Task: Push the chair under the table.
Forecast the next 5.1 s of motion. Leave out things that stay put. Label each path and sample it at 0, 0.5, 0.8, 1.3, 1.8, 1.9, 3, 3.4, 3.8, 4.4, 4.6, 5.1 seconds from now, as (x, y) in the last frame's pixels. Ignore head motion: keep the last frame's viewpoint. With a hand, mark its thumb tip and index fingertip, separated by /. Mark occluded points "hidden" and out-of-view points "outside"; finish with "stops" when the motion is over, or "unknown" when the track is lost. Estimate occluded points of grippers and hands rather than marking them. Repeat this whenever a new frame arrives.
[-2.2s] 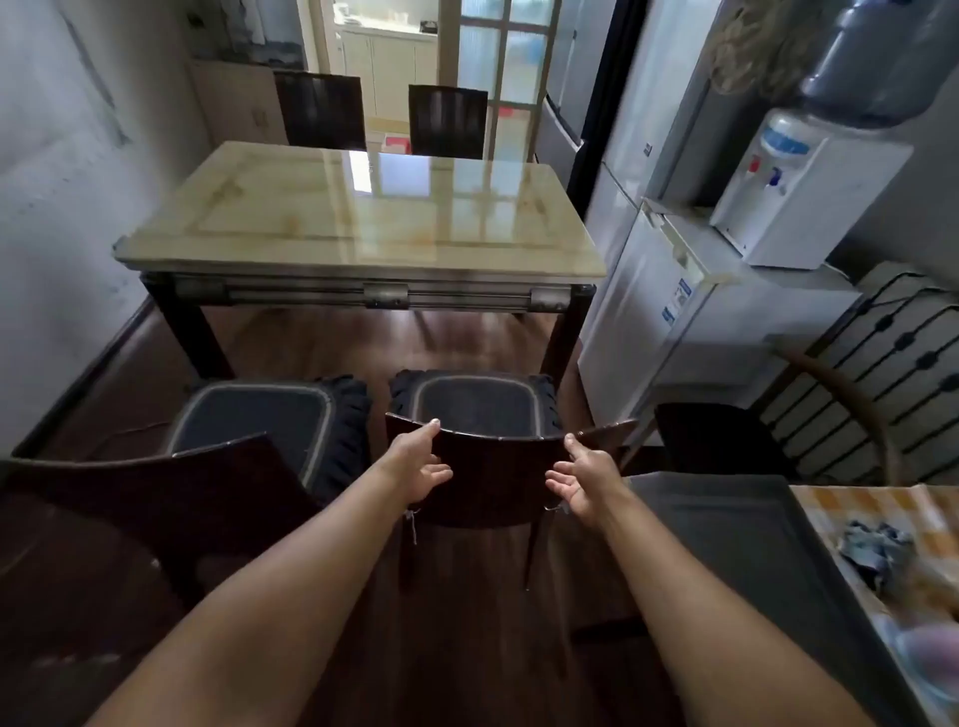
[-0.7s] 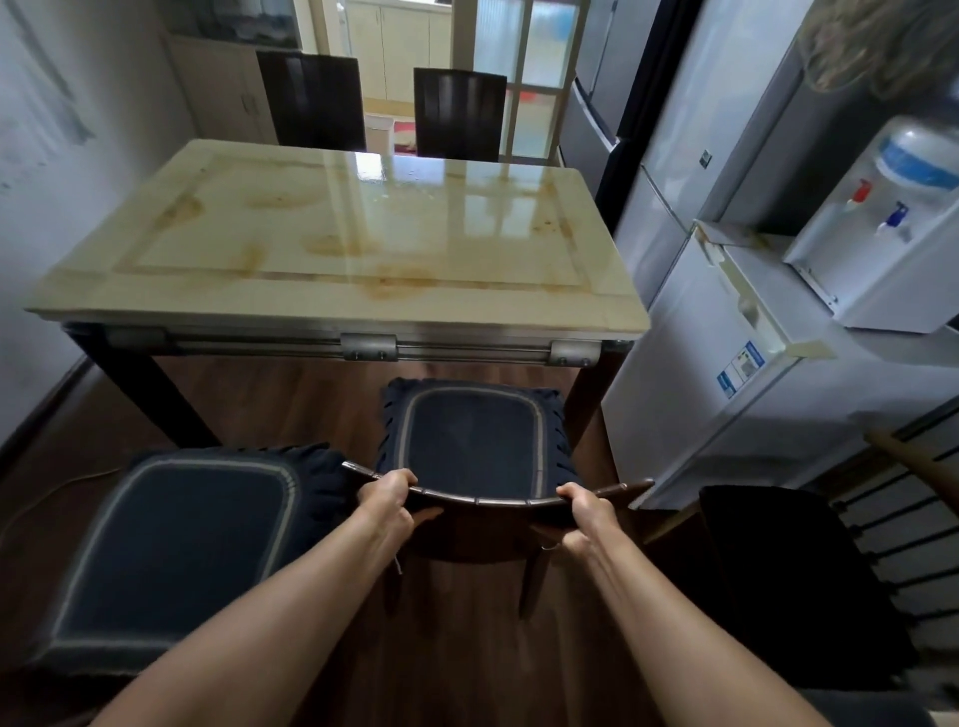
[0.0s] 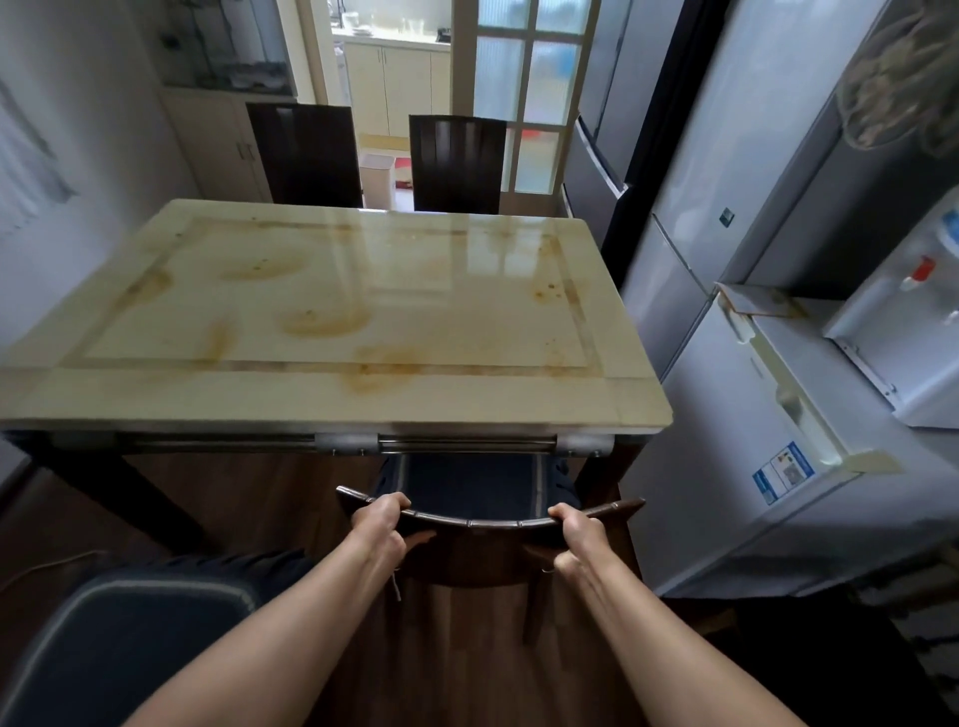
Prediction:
dark wooden chair with blue cushion: (477, 540) (485, 489) (491, 478) (484, 471) (501, 467) stops
dark wooden chair with blue cushion: (127, 645) (127, 645) (127, 645) (127, 645) (127, 645) (127, 645) (127, 645) outside outside outside outside (3, 604)
left hand: (411, 507)/(403, 504) (435, 440)/(429, 434) (439, 424)/(433, 419) (439, 408)/(435, 413) (317, 443)/(302, 450) (250, 475)/(242, 479) outside outside outside outside outside outside
right hand: (543, 513)/(548, 514) (547, 443)/(553, 443) (546, 427)/(552, 426) (543, 414)/(544, 417) (443, 449)/(455, 467) (397, 481)/(415, 494) outside outside outside outside outside (109, 553)/(130, 552)

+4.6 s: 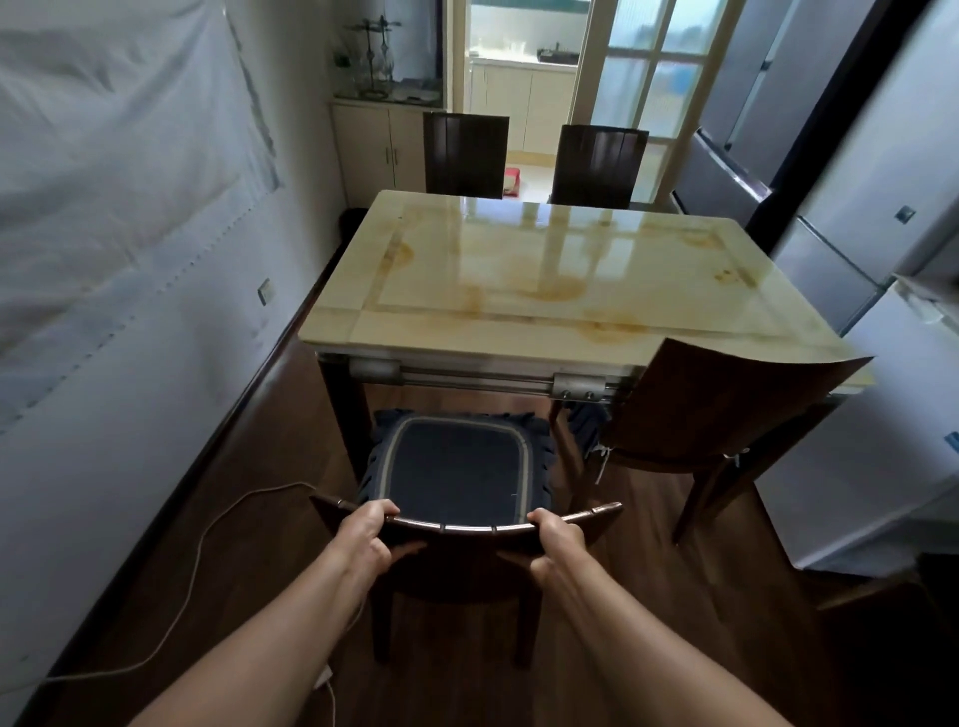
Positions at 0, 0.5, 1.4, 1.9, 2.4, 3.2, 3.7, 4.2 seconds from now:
dark wooden chair with blue cushion: (457, 543) (468, 481) (473, 400) (470, 380) (466, 366) (445, 347) hidden hidden
left hand: (399, 519)/(399, 519) (427, 420)/(425, 420) (437, 332)/(434, 330) (434, 322)/(431, 319) (412, 306)/(415, 316) (265, 275)/(280, 285) (194, 210)/(211, 223) (178, 161)/(193, 174)
right hand: (522, 519)/(524, 522) (527, 419)/(528, 424) (514, 339)/(518, 341) (510, 330)/(512, 329) (510, 326)/(510, 330) (390, 247)/(386, 269) (285, 193)/(276, 200) (257, 152)/(250, 169)

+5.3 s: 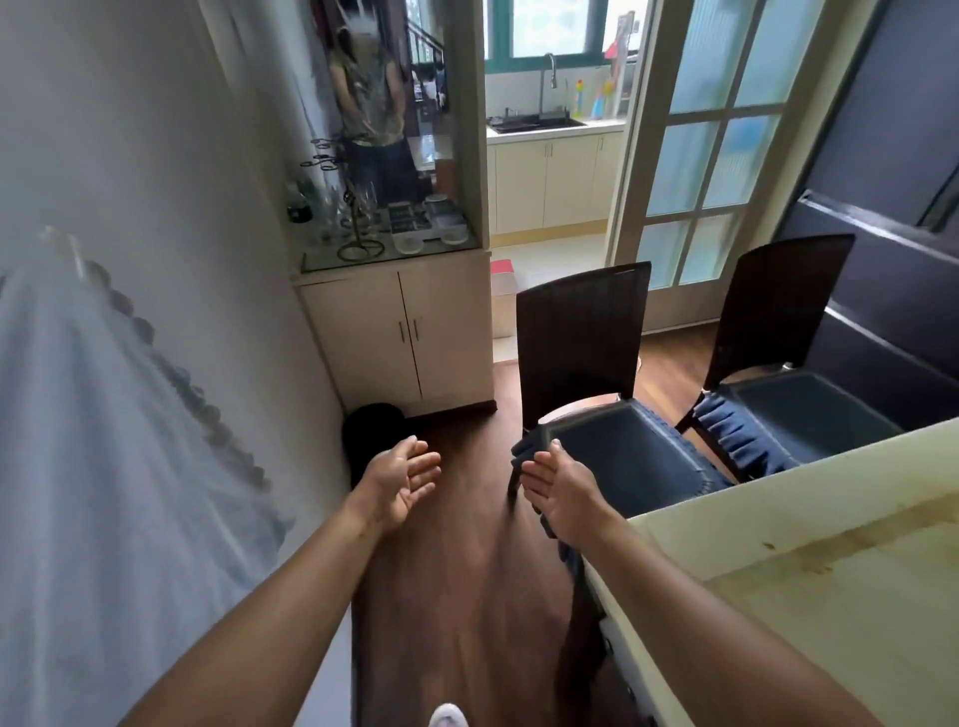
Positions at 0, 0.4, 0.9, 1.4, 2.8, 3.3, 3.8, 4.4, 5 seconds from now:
dark wooden chair with blue cushion: (596, 412) (596, 412) (596, 412) (596, 412) (615, 423) (659, 463) (700, 503) (715, 523) (711, 529)
left hand: (414, 440)/(432, 447) (424, 342)/(438, 353) (499, 271)/(510, 279) (565, 250)/(565, 260) (617, 299)/(637, 291) (679, 326)/(705, 319) (724, 371)/(756, 364) (746, 393)/(783, 383) (751, 396)/(780, 384)
right hand: (550, 443)/(528, 461) (521, 364)/(506, 380) (562, 326)/(548, 339) (564, 333)/(550, 347) (558, 333)/(564, 337) (604, 373)/(610, 371) (642, 425)/(648, 421) (657, 448)/(664, 442) (655, 449)/(661, 445)

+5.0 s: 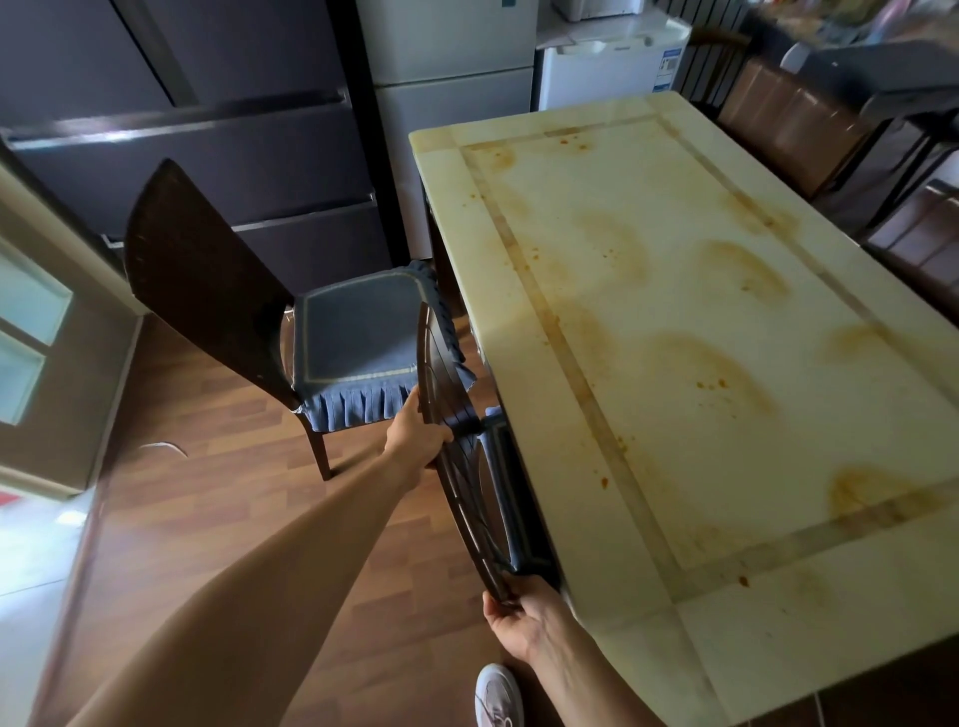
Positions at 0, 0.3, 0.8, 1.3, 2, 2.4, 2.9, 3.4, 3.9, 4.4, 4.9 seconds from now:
dark wooden chair with blue cushion: (474, 477) (477, 479) (478, 486) (502, 459) stops
dark wooden chair with blue cushion: (303, 336) (303, 336) (303, 336) (303, 336) (303, 336) (303, 336) (283, 321) (289, 320) (318, 307) (362, 274) (398, 255)
left hand: (456, 430)/(439, 384) (455, 434)/(440, 388) (453, 426)/(442, 388) (387, 308)/(371, 294) (169, 199)/(181, 197) (142, 185)/(140, 184) (145, 225)/(145, 222) (154, 240)/(157, 215) (213, 219)/(208, 193) (297, 197)/(296, 173) (362, 189)/(359, 160)
right hand: (492, 583)/(491, 575) (494, 586)/(493, 579) (529, 576)/(513, 572) (521, 357)/(517, 363) (315, 235)/(321, 260) (245, 271)/(247, 294) (200, 310)/(203, 328) (181, 318)/(191, 327) (240, 302)/(250, 309) (322, 273)/(320, 264) (391, 261)/(389, 254)

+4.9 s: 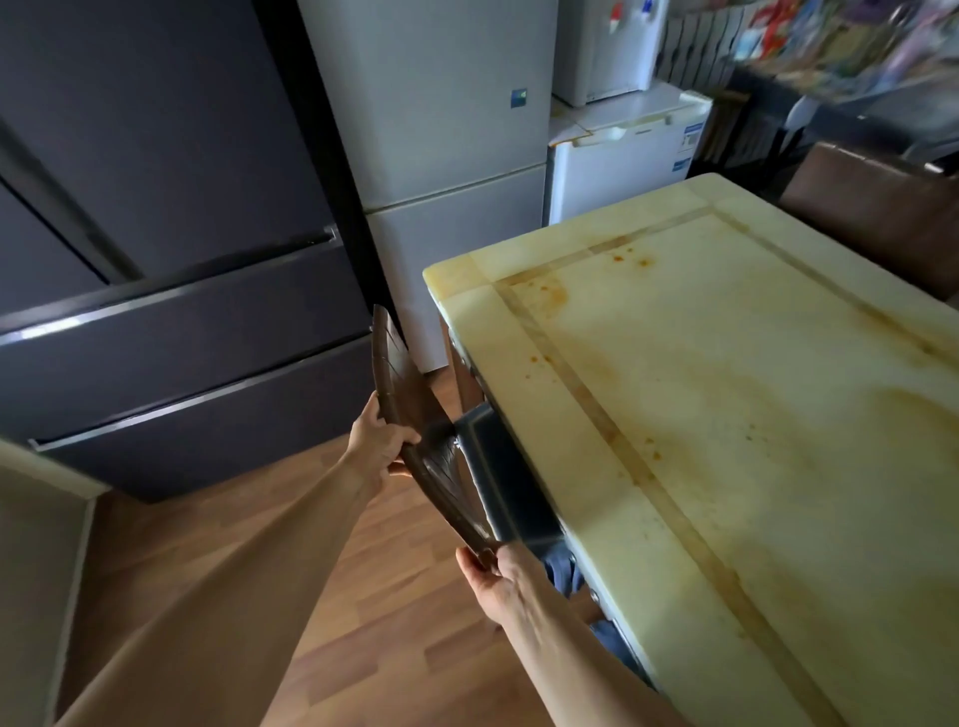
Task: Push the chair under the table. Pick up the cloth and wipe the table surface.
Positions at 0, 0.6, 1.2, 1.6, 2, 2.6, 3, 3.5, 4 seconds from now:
dark wooden chair with blue cushion: (453, 465) (466, 450) (474, 452) (474, 450) (503, 481) (513, 569) (513, 569) hidden hidden
left hand: (419, 440)/(406, 393) (449, 422)/(434, 376) (461, 429)/(448, 383) (465, 427)/(450, 392) (469, 426)/(475, 422) outside outside unknown
right hand: (480, 543)/(476, 535) (504, 526)/(504, 516) (520, 533)/(520, 523) (525, 539)/(522, 526) (614, 512)/(609, 506) outside unknown

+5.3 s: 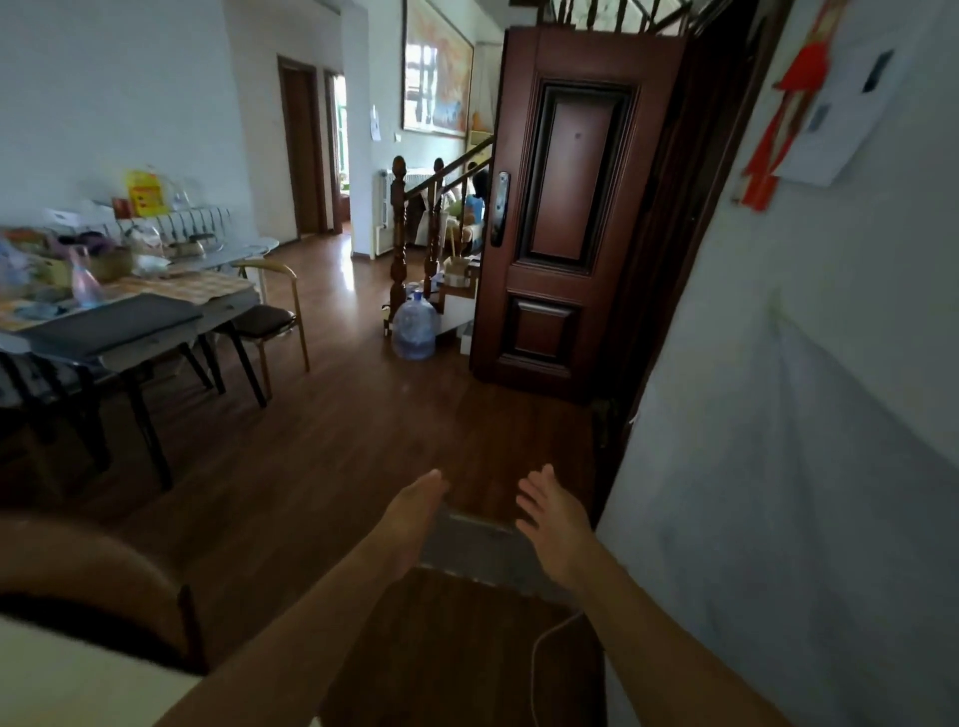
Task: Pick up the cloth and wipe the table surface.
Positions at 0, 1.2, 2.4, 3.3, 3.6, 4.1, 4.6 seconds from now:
left hand: (439, 484)/(444, 478) (363, 301)/(362, 310) (188, 261)/(184, 271) (78, 262)/(73, 274) (47, 271)/(44, 284) (5, 293)/(10, 304) (7, 302)/(9, 307)
right hand: (542, 466)/(528, 475) (418, 287)/(411, 300) (235, 247)/(230, 260) (121, 243)/(115, 256) (84, 259)/(79, 265) (33, 294)/(27, 294) (29, 294)/(18, 295)

